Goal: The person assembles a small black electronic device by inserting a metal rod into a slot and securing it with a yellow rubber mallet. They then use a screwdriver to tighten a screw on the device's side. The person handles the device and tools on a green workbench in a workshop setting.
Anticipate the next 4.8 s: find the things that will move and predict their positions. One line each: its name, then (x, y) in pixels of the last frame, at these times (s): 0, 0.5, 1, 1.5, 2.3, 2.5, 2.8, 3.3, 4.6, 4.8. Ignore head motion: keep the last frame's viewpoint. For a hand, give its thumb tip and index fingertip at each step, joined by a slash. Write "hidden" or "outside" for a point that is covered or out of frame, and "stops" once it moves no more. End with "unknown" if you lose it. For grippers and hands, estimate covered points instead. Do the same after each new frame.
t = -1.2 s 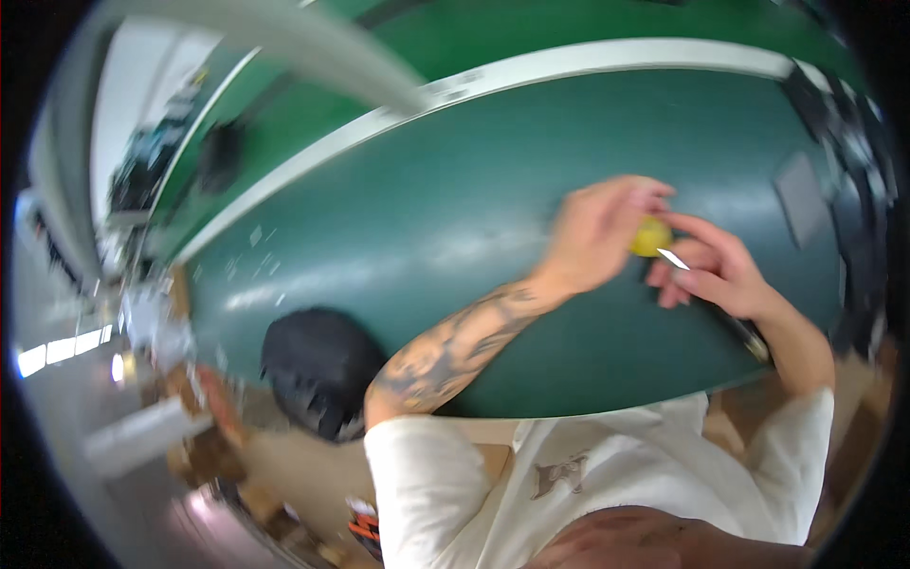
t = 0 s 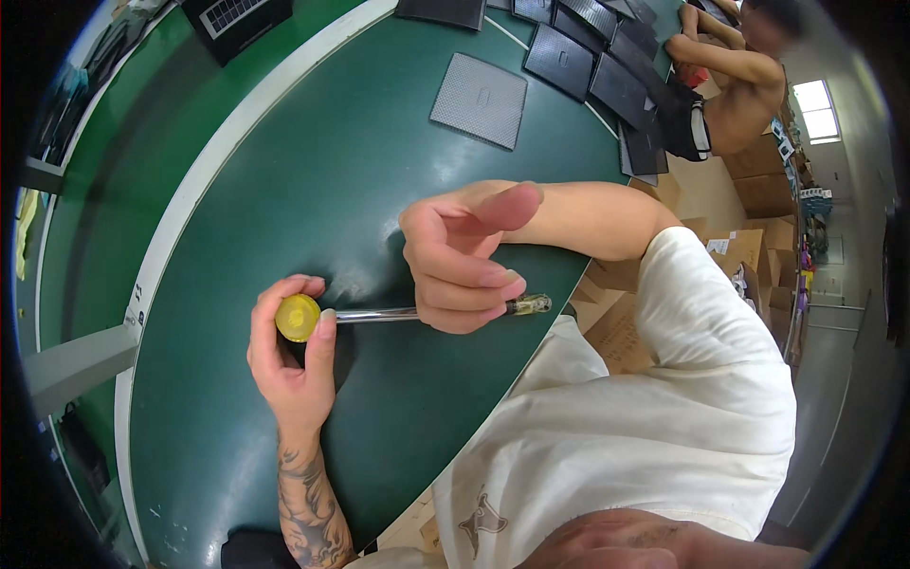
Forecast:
yellow rubber mallet with black grip: (391, 313) (384, 314) (381, 316) (386, 314) (381, 309) (383, 304) (403, 289) hidden (406, 274) (401, 281)
left hand: (326, 314)/(301, 281) (327, 312)/(300, 277) (325, 313)/(299, 277) (307, 312)/(284, 279) (308, 300)/(285, 269) (327, 297)/(300, 263) (361, 274)/(334, 241) unknown
right hand: (531, 173)/(505, 278) (483, 208)/(457, 251) (470, 249)/(459, 261) (389, 277)/(355, 267) (352, 275)/(326, 271) (357, 264)/(322, 264) (413, 175)/(380, 169) (402, 107)/(383, 119) (396, 184)/(400, 177) (389, 190)/(396, 185)

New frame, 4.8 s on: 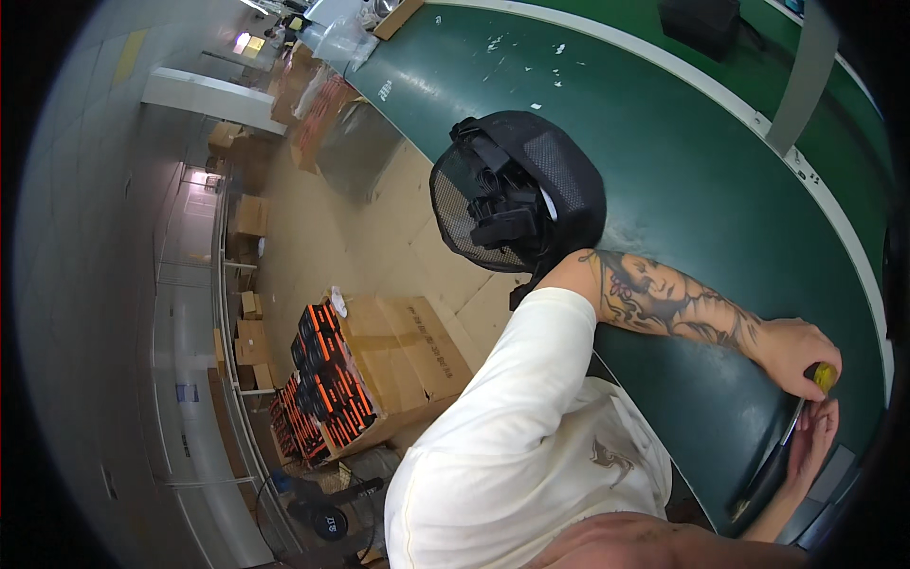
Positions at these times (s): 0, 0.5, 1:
right hand: (823, 419)/(818, 418) (827, 401)/(818, 405) (828, 406)/(819, 406)

